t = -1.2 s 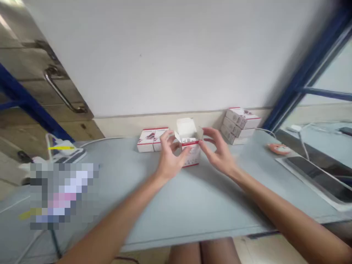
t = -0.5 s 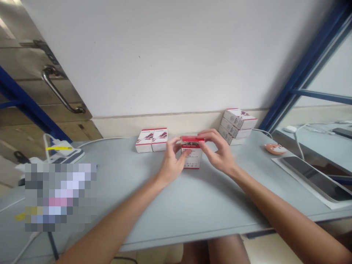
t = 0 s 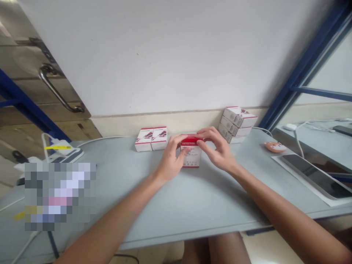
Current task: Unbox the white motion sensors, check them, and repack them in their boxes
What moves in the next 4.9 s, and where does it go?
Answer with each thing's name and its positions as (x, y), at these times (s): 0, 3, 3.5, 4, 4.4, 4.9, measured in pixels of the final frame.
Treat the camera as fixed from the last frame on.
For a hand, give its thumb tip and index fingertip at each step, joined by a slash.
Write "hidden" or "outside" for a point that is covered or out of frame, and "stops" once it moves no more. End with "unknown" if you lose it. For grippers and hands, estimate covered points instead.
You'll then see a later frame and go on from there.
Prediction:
white and red sensor box: (190, 152) (144, 130) stops
white and red sensor box: (240, 117) (240, 117) (240, 117) (240, 117) (238, 115) (192, 136)
left hand: (189, 150)/(188, 136) (150, 135)/(142, 124) (150, 134)/(141, 124) (149, 134)/(141, 123) (169, 141)/(175, 136) (182, 138)/(178, 130)

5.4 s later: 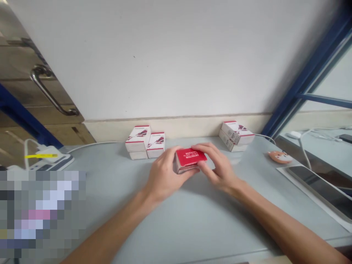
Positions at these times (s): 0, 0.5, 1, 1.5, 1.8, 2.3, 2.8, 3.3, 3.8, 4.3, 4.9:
white and red sensor box: (190, 159) (202, 175) (184, 160) (184, 161) (187, 160) (187, 161) (187, 160) (181, 161) (185, 156) (178, 159) (178, 158)
white mounting bracket plate: hidden hidden (182, 156) (185, 160) (188, 162) (197, 156) (199, 158) (200, 159) stops
small white swivel mount piece: hidden hidden hidden hidden hidden hidden (194, 158) (188, 163) (192, 160) (205, 168) (205, 168)
left hand: (198, 170)/(185, 152) (202, 185)/(208, 179) (193, 169)/(180, 156) (190, 167)/(185, 156) (190, 167)/(187, 158) (192, 166)/(188, 158) (191, 166)/(185, 161) (185, 162)/(188, 162) (185, 161)/(187, 159) (184, 158)/(181, 155) (184, 159)/(180, 154)
right hand: (200, 163)/(194, 149) (199, 148)/(197, 153) (198, 163)/(192, 157) (201, 164)/(189, 153) (193, 169)/(190, 160) (197, 162)/(199, 156) (199, 155)/(202, 158) (195, 170)/(188, 163) (193, 163)/(192, 157) (208, 148)/(205, 147) (194, 165)/(191, 167)

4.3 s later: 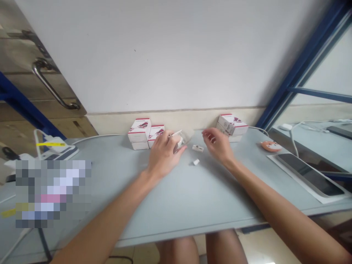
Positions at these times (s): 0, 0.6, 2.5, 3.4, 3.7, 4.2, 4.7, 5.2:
white and red sensor box: (178, 142) (178, 141) (179, 133) (187, 134) stops
white motion sensor: hidden hidden (221, 128) (202, 137) (192, 148) (193, 152) (186, 153) (189, 154)
clear plastic bag: hidden hidden (222, 128) (205, 135) (200, 137) (223, 127) (209, 133) (209, 133)
left hand: (183, 145)/(180, 141) (183, 146)/(179, 140) (177, 144)/(173, 132) (187, 145)/(186, 136) (189, 143)/(192, 142) (192, 149)/(193, 145) (181, 147)/(192, 146) (183, 150)/(197, 152)
right hand: (205, 137)/(202, 136) (192, 153)/(189, 154) (231, 122)/(229, 125) (212, 130)/(211, 132) (206, 128)/(203, 128) (235, 117)/(238, 116) (210, 146)/(201, 137) (198, 135)/(197, 145)

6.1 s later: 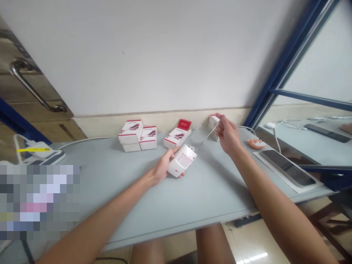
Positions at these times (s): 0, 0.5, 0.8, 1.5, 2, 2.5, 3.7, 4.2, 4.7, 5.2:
white and red sensor box: (178, 136) (178, 136) (178, 136) (178, 136) (178, 136) (178, 136) (178, 136) (178, 136) (177, 133) (174, 121)
white motion sensor: (181, 161) (180, 163) (180, 160) (180, 162) (179, 162) (180, 160) (173, 156) (171, 155) (171, 152) (148, 134)
left hand: (177, 155)/(187, 149) (176, 155)/(186, 160) (176, 154)/(187, 159) (176, 154)/(187, 158) (175, 154)/(187, 159) (174, 154)/(185, 156) (168, 150)/(180, 150) (165, 149)/(178, 151) (166, 146)/(177, 147) (140, 127)/(153, 125)
right hand: (222, 113)/(216, 116) (240, 108)/(234, 112) (233, 111)/(231, 115) (234, 111)/(235, 118) (231, 115)/(234, 115) (223, 119)/(229, 119) (187, 143)/(189, 148) (186, 144)/(182, 144) (184, 123)/(187, 126) (185, 122)/(185, 121)

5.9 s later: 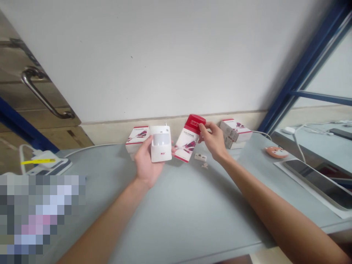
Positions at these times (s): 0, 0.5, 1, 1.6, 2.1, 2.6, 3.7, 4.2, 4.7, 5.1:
white and red sensor box: (187, 141) (198, 136) stops
white motion sensor: (161, 143) (168, 149) (175, 153) (183, 161) (182, 161) (186, 165) (183, 160) (182, 159) (182, 158) (181, 154)
clear plastic bag: (210, 139) (210, 139) (217, 133) (207, 133) (206, 138) (203, 141) (190, 138) (187, 139) stops
left hand: (154, 136)/(166, 135) (164, 141)/(173, 141) (172, 145)/(180, 147) (177, 151)/(190, 153) (177, 150)/(189, 153) (183, 151)/(188, 143) (185, 150)/(183, 144) (186, 151)/(183, 145) (186, 151)/(180, 146) (185, 153)/(179, 146)
right hand: (200, 124)/(200, 129) (205, 141)/(205, 132) (218, 129)/(218, 130) (219, 123)/(218, 128) (214, 129)/(212, 132) (210, 134)/(206, 135) (198, 137)/(197, 139) (197, 139)/(195, 139) (193, 145)/(189, 140) (193, 146)/(189, 138)

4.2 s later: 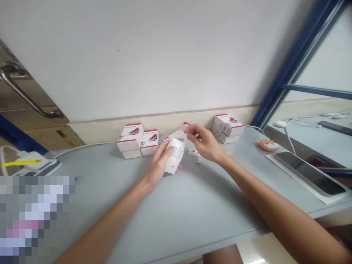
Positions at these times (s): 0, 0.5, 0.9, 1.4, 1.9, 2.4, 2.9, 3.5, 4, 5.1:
white motion sensor: (174, 155) (174, 154) (173, 151) (171, 155) (171, 154) (181, 147) (181, 150) (180, 153) (182, 154) (166, 145)
clear plastic bag: (179, 135) (177, 135) (177, 136) (182, 134) (179, 128) (183, 139) (182, 147) (181, 150) (182, 152) (166, 145)
left hand: (177, 147)/(175, 142) (177, 147)/(173, 142) (177, 149)/(171, 142) (173, 145)/(167, 146) (168, 145)/(167, 145) (179, 153)/(176, 144) (183, 161)/(182, 152) (181, 156)/(180, 147) (189, 166)/(185, 149) (162, 139)/(166, 136)
right hand: (189, 135)/(187, 135) (186, 141)/(182, 137) (186, 141)/(182, 134) (182, 150)/(176, 145) (179, 137)/(180, 146) (182, 149)/(180, 144) (185, 159)/(186, 151) (186, 150)/(183, 148) (186, 170)/(184, 161) (181, 146)/(179, 137)

